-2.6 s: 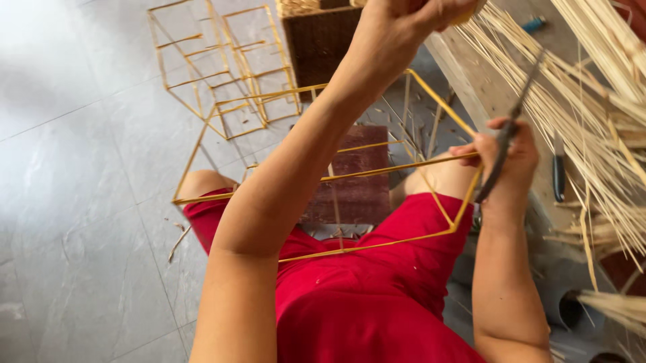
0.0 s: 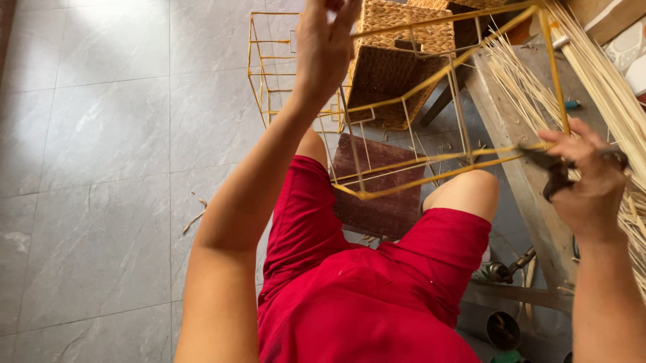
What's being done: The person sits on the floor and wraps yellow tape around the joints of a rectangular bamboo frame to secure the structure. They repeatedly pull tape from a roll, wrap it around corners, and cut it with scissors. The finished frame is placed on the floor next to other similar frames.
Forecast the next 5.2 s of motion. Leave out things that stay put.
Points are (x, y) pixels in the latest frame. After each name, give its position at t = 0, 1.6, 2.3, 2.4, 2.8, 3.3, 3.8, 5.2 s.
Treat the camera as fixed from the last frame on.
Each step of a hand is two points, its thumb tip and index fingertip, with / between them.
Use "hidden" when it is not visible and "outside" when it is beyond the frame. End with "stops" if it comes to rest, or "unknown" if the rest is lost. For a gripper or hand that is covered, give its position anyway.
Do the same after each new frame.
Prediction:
yellow-taped rectangular wire frame: (434, 111) (426, 159) (437, 149) (441, 144) (441, 144) (437, 141) (439, 143) (459, 136)
roll of yellow tape: hidden (313, 174) (402, 230) (415, 234) (454, 220) (446, 198) (463, 205) (513, 220)
large black-handled scissors: (565, 166) (589, 151) (518, 234) (511, 226) (546, 233) (534, 242) (573, 238) (575, 248)
left hand: (358, 1)/outside (326, 204)/(318, 187) (373, 283)/(388, 262) (389, 286)/(407, 268) (392, 220)/(405, 189) (388, 148)/(392, 136) (397, 161)/(392, 150) (417, 194)/(444, 167)
right hand: (546, 154)/(557, 146) (568, 116)/(574, 130) (478, 255)/(484, 196) (470, 250)/(473, 189) (508, 258)/(503, 215) (491, 247)/(503, 209) (552, 263)/(528, 216) (546, 239)/(558, 230)

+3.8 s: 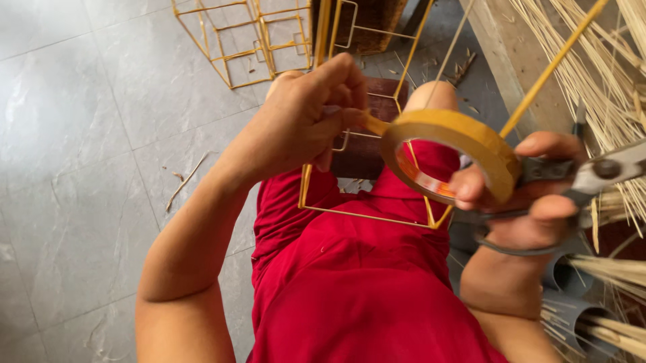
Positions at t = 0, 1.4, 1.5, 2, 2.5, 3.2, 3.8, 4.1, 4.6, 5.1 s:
yellow-taped rectangular wire frame: (414, 81) (439, 67) (435, 69) (433, 68) (435, 75) (398, 76) (388, 66) (390, 66) (388, 67) (401, 80)
roll of yellow tape: (450, 158) (508, 149) (506, 147) (511, 151) (519, 159) (558, 170) (535, 156) (536, 156) (567, 156) (399, 138)
large black-handled scissors: (585, 179) (578, 171) (574, 169) (565, 178) (572, 180) (599, 187) (476, 231) (467, 213) (470, 192) (552, 168)
left hand: (362, 115)/(354, 100) (393, 153)/(422, 116) (409, 139)/(441, 103) (428, 142)/(441, 126) (484, 162)/(488, 143) (521, 168)/(521, 143) (480, 148)/(517, 132) (481, 144)/(521, 135) (522, 140)/(548, 131) outside
right hand: (558, 215)/(529, 156) (545, 167)/(559, 152) (541, 167)/(555, 152) (545, 173)/(553, 156) (554, 176)/(559, 159) (554, 183)/(573, 159) (454, 257)/(455, 230) (445, 223)/(444, 208) (456, 202)/(444, 197) (500, 149)/(522, 149)

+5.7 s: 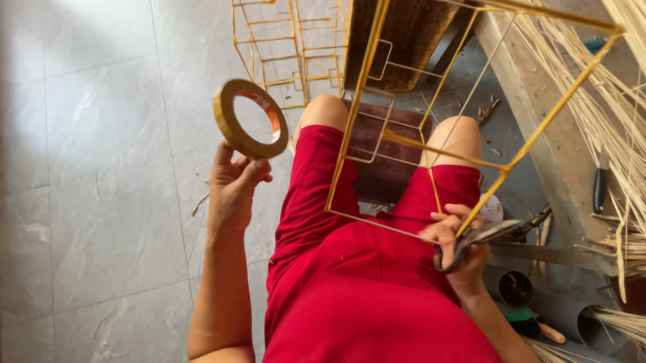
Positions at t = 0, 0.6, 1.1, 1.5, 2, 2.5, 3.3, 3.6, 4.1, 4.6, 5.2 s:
yellow-taped rectangular wire frame: (444, 106) (442, 75) (443, 84) (443, 82) (445, 81) (452, 80) (431, 88) (432, 86) (437, 76) (449, 67) (438, 67)
roll of yellow tape: (251, 119) (286, 150) (422, 254) (418, 181) (429, 174) (448, 180) (581, 194) (577, 176) (529, 159) (510, 162) (523, 177)
large black-handled scissors: (472, 239) (567, 110) (518, 243) (518, 217) (529, 208) (562, 213) outside outside (604, 170) (576, 182) (574, 185)
left hand: (264, 162)/(251, 139) (281, 199)/(276, 172) (344, 273)/(364, 256) (342, 146)/(345, 123) (359, 130)/(353, 105) (366, 154)/(372, 143) (352, 145)/(357, 138) (354, 145)/(361, 134) (397, 160)/(424, 128) (465, 182)/(484, 143) (517, 187)/(493, 171)
right hand: (442, 218)/(447, 211) (525, 124)/(525, 107) (492, 258)/(487, 197) (489, 241)/(478, 183) (492, 223)/(488, 168) (546, 244)/(515, 181) (596, 216)/(634, 186) (584, 198)/(617, 171) (549, 170)/(566, 153) (539, 182)/(551, 166) (535, 185)/(544, 168)

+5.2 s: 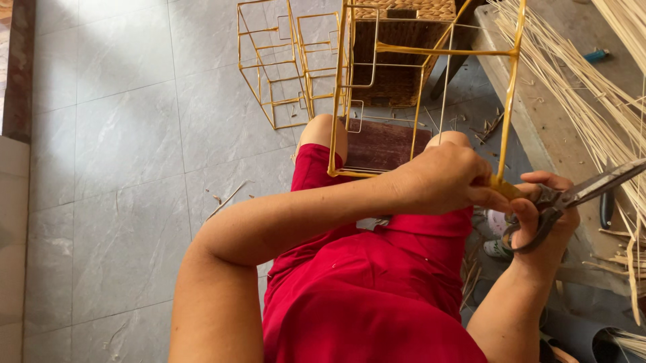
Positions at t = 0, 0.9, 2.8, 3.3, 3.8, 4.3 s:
yellow-taped rectangular wire frame: (424, 86) (397, 94) (411, 94) (437, 80) (421, 91) (428, 103)
roll of yellow tape: (510, 192) (528, 196) hidden (249, 128) (276, 167) (259, 161)
large black-handled scissors: (560, 200) (610, 227) (524, 208) (460, 191) (482, 147) (538, 99)
left hand: (499, 202)/(477, 186) (483, 187)/(493, 184) unknown
right hand: (520, 199)/(532, 182) (539, 218)/(591, 203) (484, 180)/(508, 179) (440, 178)/(454, 166) (451, 145)/(461, 142) (522, 65)/(528, 61)

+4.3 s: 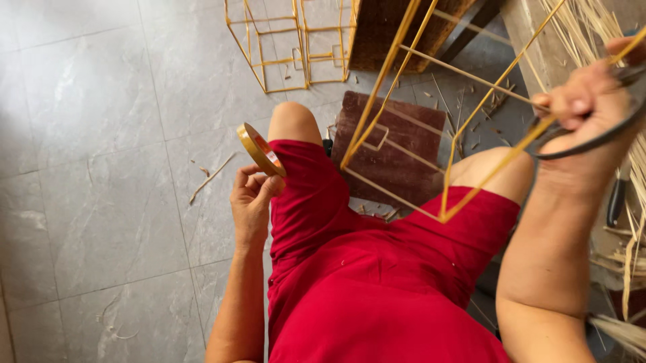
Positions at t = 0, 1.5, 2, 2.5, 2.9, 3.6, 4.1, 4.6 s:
yellow-taped rectangular wire frame: (464, 96) (434, 48) (436, 22) (437, 34) (431, 62) (419, 90) (424, 89) (428, 92)
roll of yellow tape: (260, 150) (333, 107) (333, 108) (382, 128) (444, 180) (406, 174) (417, 170) (521, 171)
large black-handled scissors: (606, 111) outside outside (546, 109) (520, 153) (479, 182) (493, 154) (573, 191)
left hand: (275, 178)/(268, 169) (345, 134)/(336, 127) (339, 135)/(332, 125) (368, 178)/(373, 157) (385, 192)/(402, 168) (356, 154)/(351, 136) (370, 168)/(358, 150) (357, 159)/(350, 149)
right hand: (597, 67)/(603, 62) (517, 2)/outside outside (503, 132)/(507, 84) (494, 176)/(465, 149) (440, 197)/(438, 171) (459, 173)/(453, 160) (536, 200)/(548, 161)

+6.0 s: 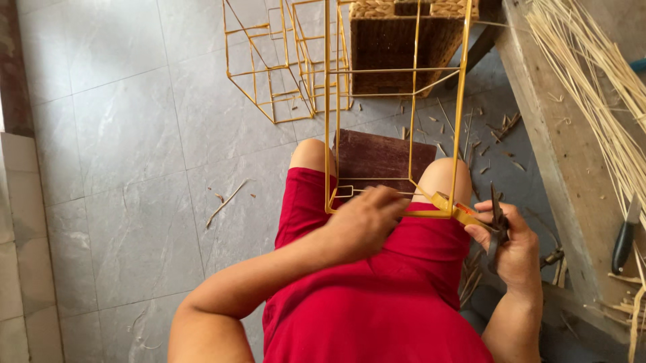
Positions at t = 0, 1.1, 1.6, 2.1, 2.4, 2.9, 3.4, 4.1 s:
yellow-taped rectangular wire frame: (396, 101) (380, 126) (374, 126) (377, 127) (374, 129) (369, 113) (393, 82) (404, 190)
roll of yellow tape: (459, 211) (483, 226) (493, 206) (500, 213) (556, 164) (320, 66) (233, 150) (237, 190)
large black-handled scissors: (496, 227) (506, 220) (462, 293) (457, 264) (475, 251) (457, 223) (535, 192) (627, 205)
left hand: (391, 225)/(405, 205) (452, 222)/(453, 206) (449, 217)/(466, 196) (455, 221)/(474, 207) (525, 188)/(530, 174) (324, 122)/(318, 93) (252, 183)/(244, 166) (258, 229)/(247, 206)
right hand: (467, 226)/(483, 208) (469, 226)/(501, 206) (443, 318)/(446, 289) (437, 273)/(435, 260) (448, 248)/(451, 246) (425, 210)/(435, 199) (482, 180)/(502, 174) (575, 199)/(591, 176)

